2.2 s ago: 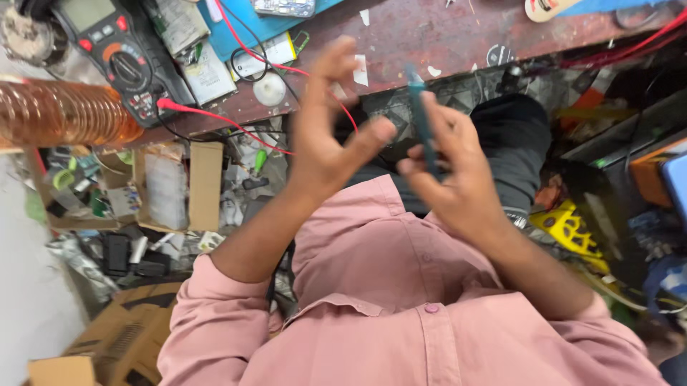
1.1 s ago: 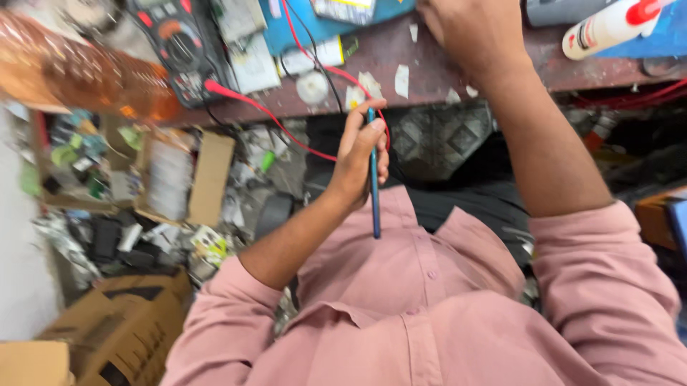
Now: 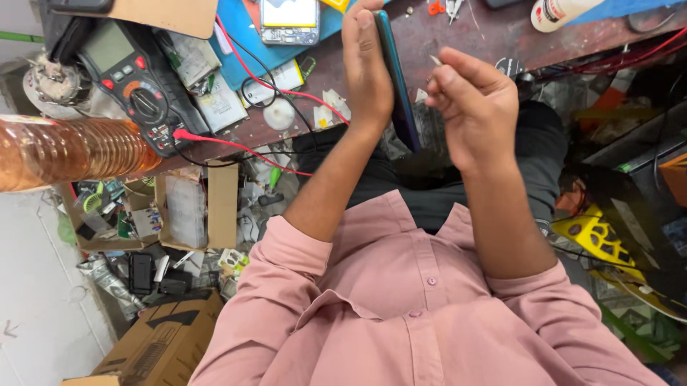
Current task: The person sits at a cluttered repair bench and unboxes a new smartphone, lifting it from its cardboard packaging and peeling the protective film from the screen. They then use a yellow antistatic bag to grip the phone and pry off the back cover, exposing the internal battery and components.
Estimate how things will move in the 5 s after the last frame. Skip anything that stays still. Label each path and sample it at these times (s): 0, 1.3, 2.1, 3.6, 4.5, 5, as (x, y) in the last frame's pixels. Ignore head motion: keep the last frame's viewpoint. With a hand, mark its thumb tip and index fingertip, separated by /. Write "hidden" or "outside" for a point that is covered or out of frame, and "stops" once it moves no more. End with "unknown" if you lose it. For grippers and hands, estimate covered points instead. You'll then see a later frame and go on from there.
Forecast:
teal smartphone: (399, 84) (405, 85) (405, 87) (388, 87) (461, 79) (441, 96)
small SIM ejector pin: (436, 60) (404, 54) (399, 54) hidden hidden hidden
left hand: (361, 24)/(380, 11) (371, 30)/(382, 28) (372, 34)/(379, 24) (356, 24)/(385, 2) (414, 67)/(416, 64) (394, 91)/(394, 96)
right hand: (447, 71)/(446, 53) (411, 66)/(413, 49) (410, 70)/(406, 51) (420, 27)/(413, 18) (440, 140)/(508, 49) (434, 151)/(480, 58)

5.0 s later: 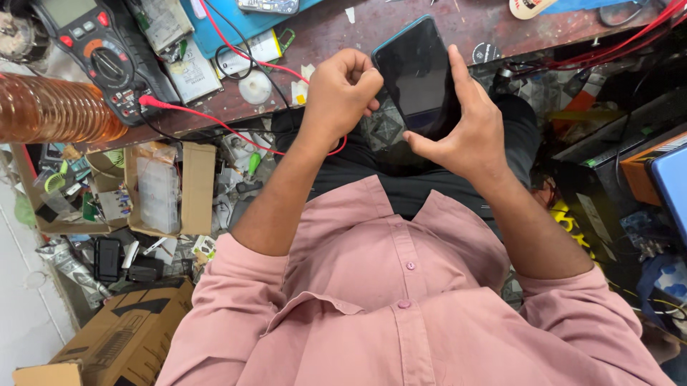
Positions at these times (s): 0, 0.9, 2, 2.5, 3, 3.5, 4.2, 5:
teal smartphone: (419, 79) (428, 74) (430, 71) (433, 73) (440, 73) (450, 65) (456, 67) (446, 71)
left hand: (374, 72)/(373, 79) (389, 58)/(381, 48) (378, 58)/(387, 45) (373, 62)/(386, 48) (350, 47)/(359, 54) outside/(373, 6) outside outside
right hand: (411, 135)/(457, 42) (410, 125)/(471, 44) (412, 123)/(472, 47) (418, 124)/(473, 45) (424, 121)/(479, 44) (427, 117)/(489, 39) (433, 120)/(499, 37) (427, 129)/(490, 42)

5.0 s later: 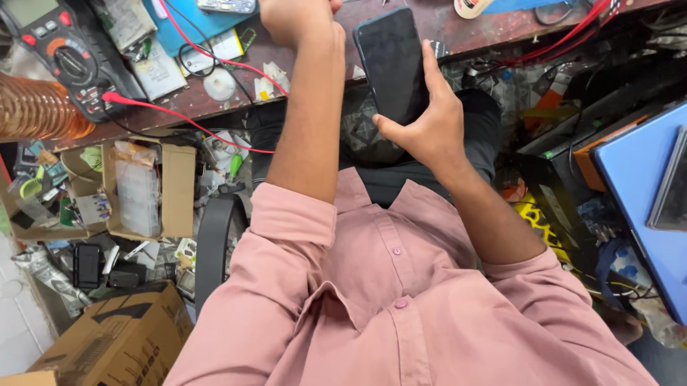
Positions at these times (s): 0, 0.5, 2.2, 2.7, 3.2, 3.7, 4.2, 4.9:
teal smartphone: (393, 66) (400, 66) (324, 170) (318, 166) (284, 175) (282, 187) (307, 206) (351, 167)
yellow and black antistatic film: hidden hidden hidden hidden outside (331, 112) (353, 186) (412, 112)
left hand: outside outside (340, 192)/(321, 120) (344, 184)/(318, 116) (266, 127)/(319, 131) (283, 139)/(308, 146) (328, 170)/(342, 174) (376, 127)/(374, 120)

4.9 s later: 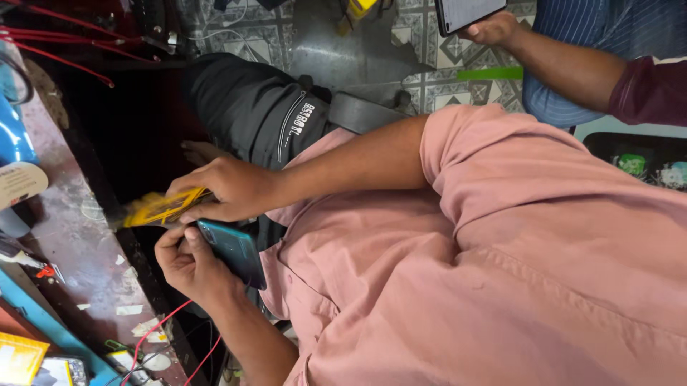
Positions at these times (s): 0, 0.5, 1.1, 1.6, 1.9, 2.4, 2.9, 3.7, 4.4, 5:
teal smartphone: (234, 253) (209, 234) (230, 255) (292, 218) (338, 274) (471, 384) (379, 301) (233, 213) (227, 209) (251, 176)
yellow and black antistatic film: (163, 208) (119, 171) (140, 196) (166, 203) (200, 247) (499, 255) (325, 109) (199, 113) (190, 128) (211, 123)
left hand: (190, 228)/(184, 228) (163, 200)/(170, 208) (187, 231)/(193, 237) (233, 220)/(238, 220) (293, 264)/(285, 270) outside/(397, 369) (324, 266)/(310, 260) (169, 222)/(201, 184) (178, 225)/(210, 189) (200, 179)/(216, 148)
right hand: (187, 222)/(173, 203) (171, 195)/(156, 168) (200, 222)/(188, 196) (217, 167)/(194, 154) (291, 263)/(249, 250) (479, 270)/(427, 269) (339, 196)/(327, 170) (220, 162)/(200, 131) (220, 128)/(195, 144) (219, 125)/(215, 120)

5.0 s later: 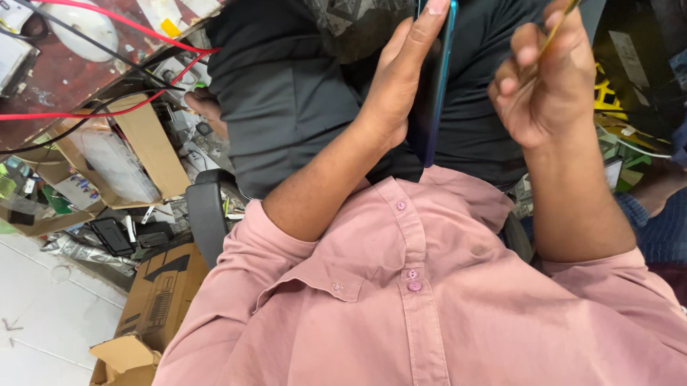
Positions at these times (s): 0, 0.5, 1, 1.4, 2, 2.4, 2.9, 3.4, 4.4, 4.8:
teal smartphone: (440, 81) (437, 85) (432, 85) (429, 85) (418, 70) (419, 80) (424, 70) (439, 79) (457, 103) (419, 96)
yellow and black antistatic film: (556, 32) (546, 39) (520, 52) (519, 64) (530, 60) (542, 71) (557, 56) (575, 76) (509, 41) (565, 43)
left hand: (431, 14)/(453, 15) (430, 21)/(448, 23) (428, 28)/(430, 13) (428, 31)/(422, 25) (412, 10)/(394, 32) (409, 23)/(401, 28) (425, 8)/(412, 23) (442, 18)/(434, 54) (475, 84)/(444, 65) (409, 41)/(420, 78)
right hand: (569, 52)/(553, 33) (492, 57)/(502, 40) (470, 52)/(487, 40) (464, 55)/(491, 45) (438, 74)/(474, 50) (441, 85)/(484, 60) (445, 83)/(488, 59) (461, 79)/(504, 60) (470, 47)/(522, 36) (515, 16)/(564, 9)

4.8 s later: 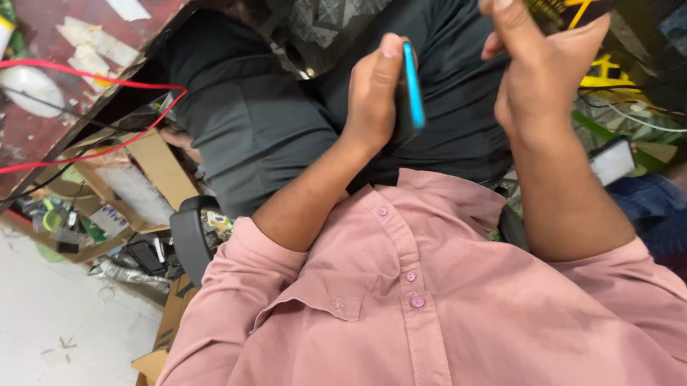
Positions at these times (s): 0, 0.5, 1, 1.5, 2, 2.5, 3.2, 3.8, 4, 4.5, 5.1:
teal smartphone: (410, 94) (375, 102) (387, 103) (386, 86) (388, 89) (396, 82) (405, 81) (395, 84) (377, 81) (392, 85) (380, 91)
yellow and black antistatic film: (569, 13) (524, 45) (489, 58) (489, 60) (500, 49) (499, 48) (477, 1) (475, 40) (429, 92) (443, 87) (417, 204)
left hand: (389, 39)/(410, 75) (361, 22)/(383, 78) (353, 32)/(381, 71) (343, 38)/(359, 46) (346, 37)/(364, 55) (362, 33)/(371, 66) (370, 4)/(385, 20) (375, 15)/(388, 41) (355, 12)/(373, 49) (361, 20)/(380, 48) (356, 32)/(370, 55)
right hand: outside (425, 87)/(476, 43) (402, 92)/(452, 48) (399, 83)/(445, 53) (405, 76)/(440, 46) (412, 71)/(458, 37) (411, 56)/(435, 37) (400, 89)/(412, 78) (387, 122)/(395, 114) (393, 121)/(411, 106) (391, 163)/(396, 149)

